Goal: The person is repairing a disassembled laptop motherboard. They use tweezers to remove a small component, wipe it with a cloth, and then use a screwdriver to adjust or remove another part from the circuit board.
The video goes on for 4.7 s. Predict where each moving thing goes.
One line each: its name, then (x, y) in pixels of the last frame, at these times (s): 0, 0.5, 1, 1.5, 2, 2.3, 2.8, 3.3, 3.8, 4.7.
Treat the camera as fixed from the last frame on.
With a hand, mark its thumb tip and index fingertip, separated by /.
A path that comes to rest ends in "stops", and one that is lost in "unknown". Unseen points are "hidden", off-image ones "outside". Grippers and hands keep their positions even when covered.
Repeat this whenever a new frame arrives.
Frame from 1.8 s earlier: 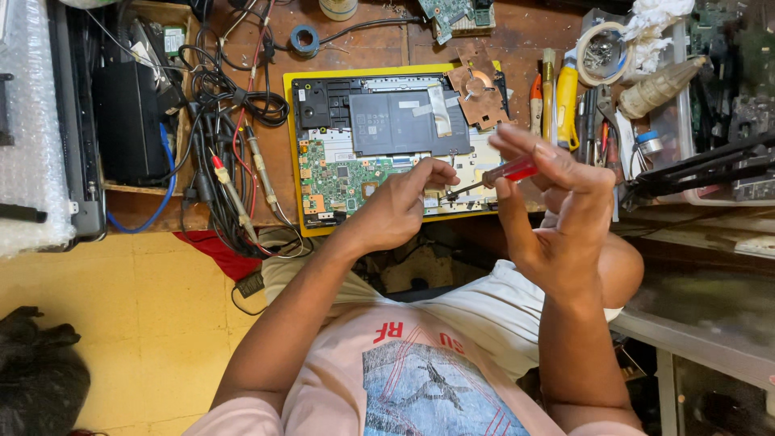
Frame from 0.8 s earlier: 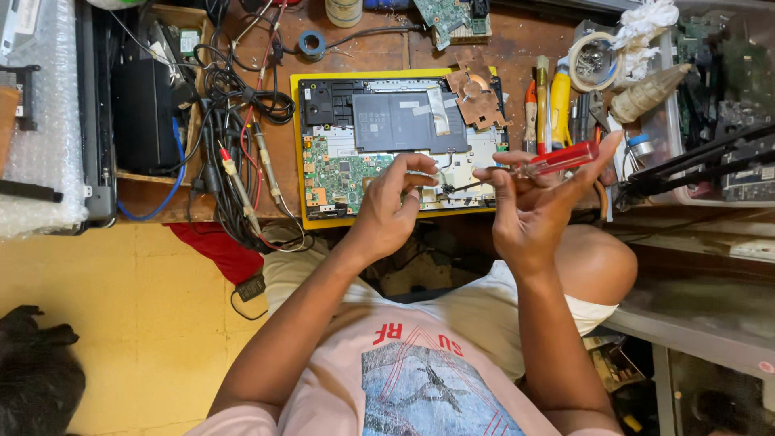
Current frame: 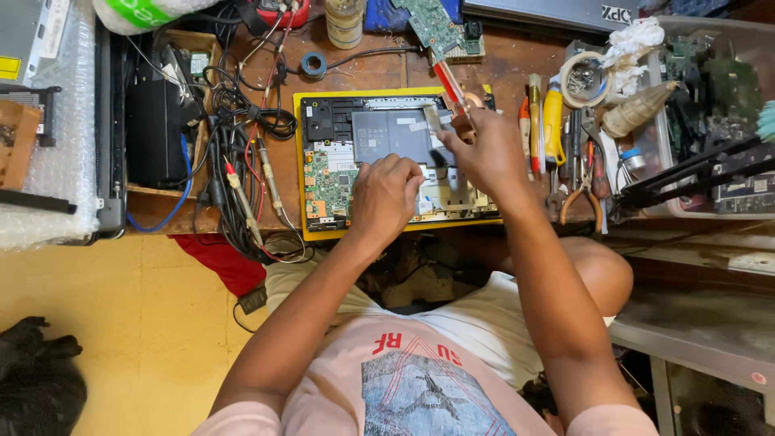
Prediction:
red-handled screwdriver: (464, 110) (446, 118) (507, 148) (482, 165) (483, 166) (483, 168) (481, 175) (481, 177) (483, 178) (564, 92)
white flat ribbon cable: (434, 121) (428, 127) (453, 175) (434, 186) (431, 184) (431, 182) (430, 174) (431, 168) (499, 173) (499, 173)
left hand: (423, 184)/(418, 184) (422, 178)/(416, 171) (421, 189)/(416, 184) (418, 172)/(416, 169) (419, 173)/(417, 169) (418, 170)/(417, 167) (418, 166)/(417, 164) (418, 164)/(419, 162) (419, 163)/(420, 161) (468, 165)/(474, 175)
right hand: (445, 136)/(448, 125) (433, 144)/(448, 134) (471, 165)/(481, 166) (455, 182)/(458, 179) (452, 183)/(463, 178) (451, 182)/(466, 183) (464, 185)/(466, 195) (462, 187)/(466, 199) (468, 189)/(467, 194) (535, 117)/(523, 106)

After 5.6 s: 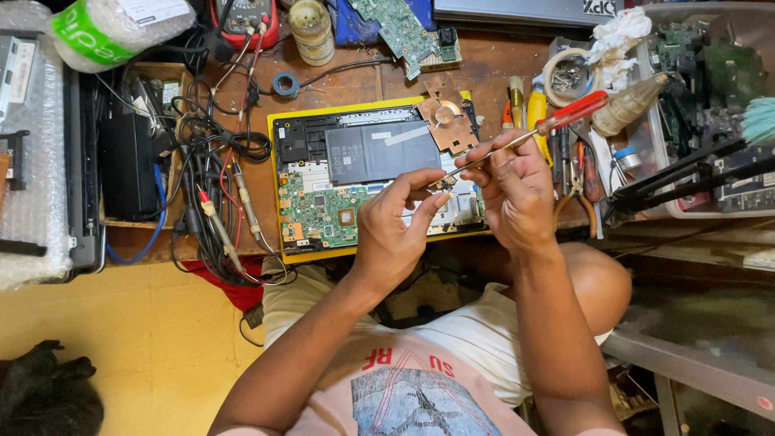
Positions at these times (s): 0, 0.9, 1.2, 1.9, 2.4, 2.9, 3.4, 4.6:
red-handled screwdriver: (533, 132) (539, 132) (541, 134) (537, 132) (535, 137) (547, 138) (557, 142) (554, 144)
left hand: (441, 195)/(439, 174) (436, 191)/(440, 181) (442, 192)/(441, 190) (433, 198)/(441, 187) (437, 197)/(439, 190) (423, 182)/(429, 183) stops
right hand: (499, 152)/(497, 144) (501, 154)/(502, 148) (500, 157)/(502, 151) (499, 157)/(498, 152) (490, 160)/(490, 156) (509, 154)/(508, 151) (518, 155)/(518, 147) (520, 155)/(522, 149)

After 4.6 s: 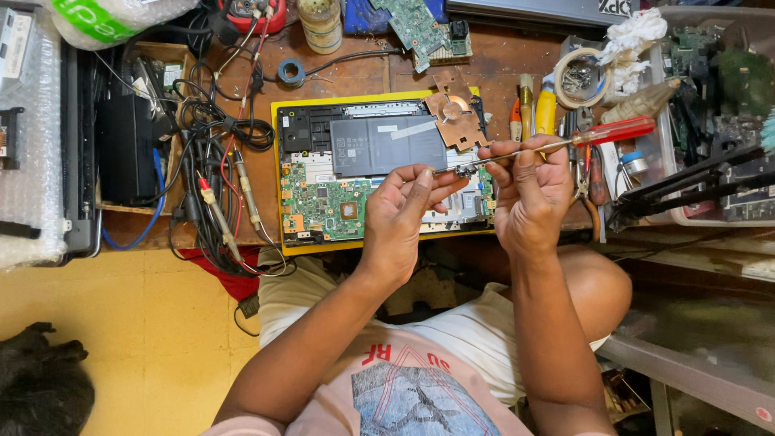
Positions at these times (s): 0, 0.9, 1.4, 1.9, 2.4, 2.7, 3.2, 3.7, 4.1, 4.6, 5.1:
red-handled screwdriver: (564, 142) (565, 140) (561, 140) (559, 142) (557, 141) (557, 142) (558, 142) (561, 145) (562, 143) (551, 137) (513, 141)
left hand: (429, 175)/(432, 172) (430, 175)/(435, 174) (428, 175)/(435, 174) (423, 176)/(433, 173) (427, 178)/(433, 173) (425, 173)/(429, 172) (444, 177)/(448, 173) (434, 179)/(446, 173) (443, 185)/(447, 180) stops
right hand: (529, 152)/(531, 146) (529, 150)/(529, 144) (529, 151)/(529, 144) (526, 151)/(524, 144) (524, 151)/(523, 145) (526, 150)/(524, 145) (523, 155)/(522, 149) (523, 156)/(525, 152) (523, 157)/(525, 152) (516, 157)/(515, 151) (500, 154)/(494, 149)

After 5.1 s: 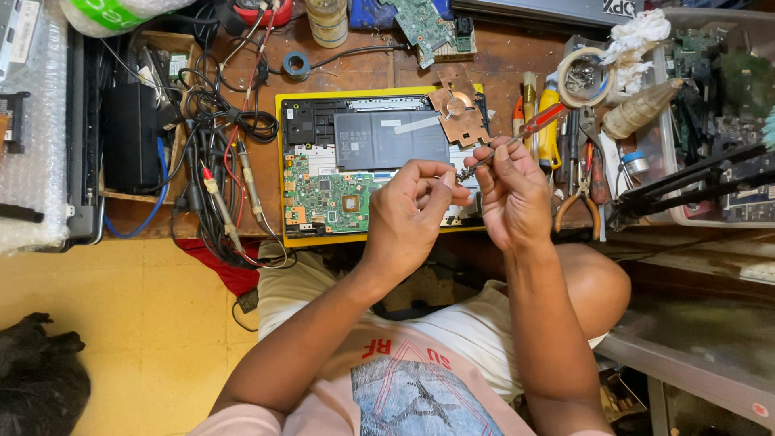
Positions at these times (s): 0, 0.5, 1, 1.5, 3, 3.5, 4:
red-handled screwdriver: (518, 137) (525, 134) (537, 132) (548, 133) (539, 132) (544, 135) (550, 135)
left hand: (449, 179)/(456, 175) (442, 180)/(455, 174) (461, 192)/(462, 180) (454, 190)/(449, 180) (440, 184)/(447, 186) (439, 192)/(447, 186) (442, 200)/(452, 190)
right hand: (505, 149)/(499, 144) (507, 149)/(502, 144) (511, 151)/(507, 144) (512, 151)/(510, 145) (510, 154)/(505, 148) (512, 155)/(510, 150) (518, 155)/(516, 151)

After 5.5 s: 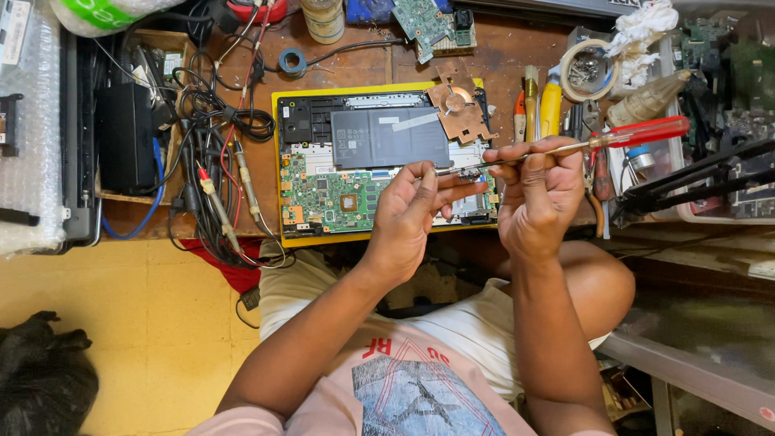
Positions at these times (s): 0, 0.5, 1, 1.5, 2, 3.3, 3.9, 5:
red-handled screwdriver: (581, 144) (599, 143) (514, 154) (491, 163) (495, 180) (502, 145) (492, 154) (499, 142)
left hand: (433, 172)/(438, 173) (425, 178)/(429, 168) (420, 228)/(445, 187) (432, 207)/(447, 178) (474, 196)/(468, 180) (479, 174)/(490, 160) (457, 188)/(484, 184) (490, 173)/(495, 170)
right hand: (539, 154)/(540, 151) (552, 152)/(550, 147) (486, 170)/(485, 174) (469, 175)/(476, 174) (473, 190)/(478, 189) (475, 142)/(501, 135) (487, 149)/(511, 141) (505, 177)/(487, 164)

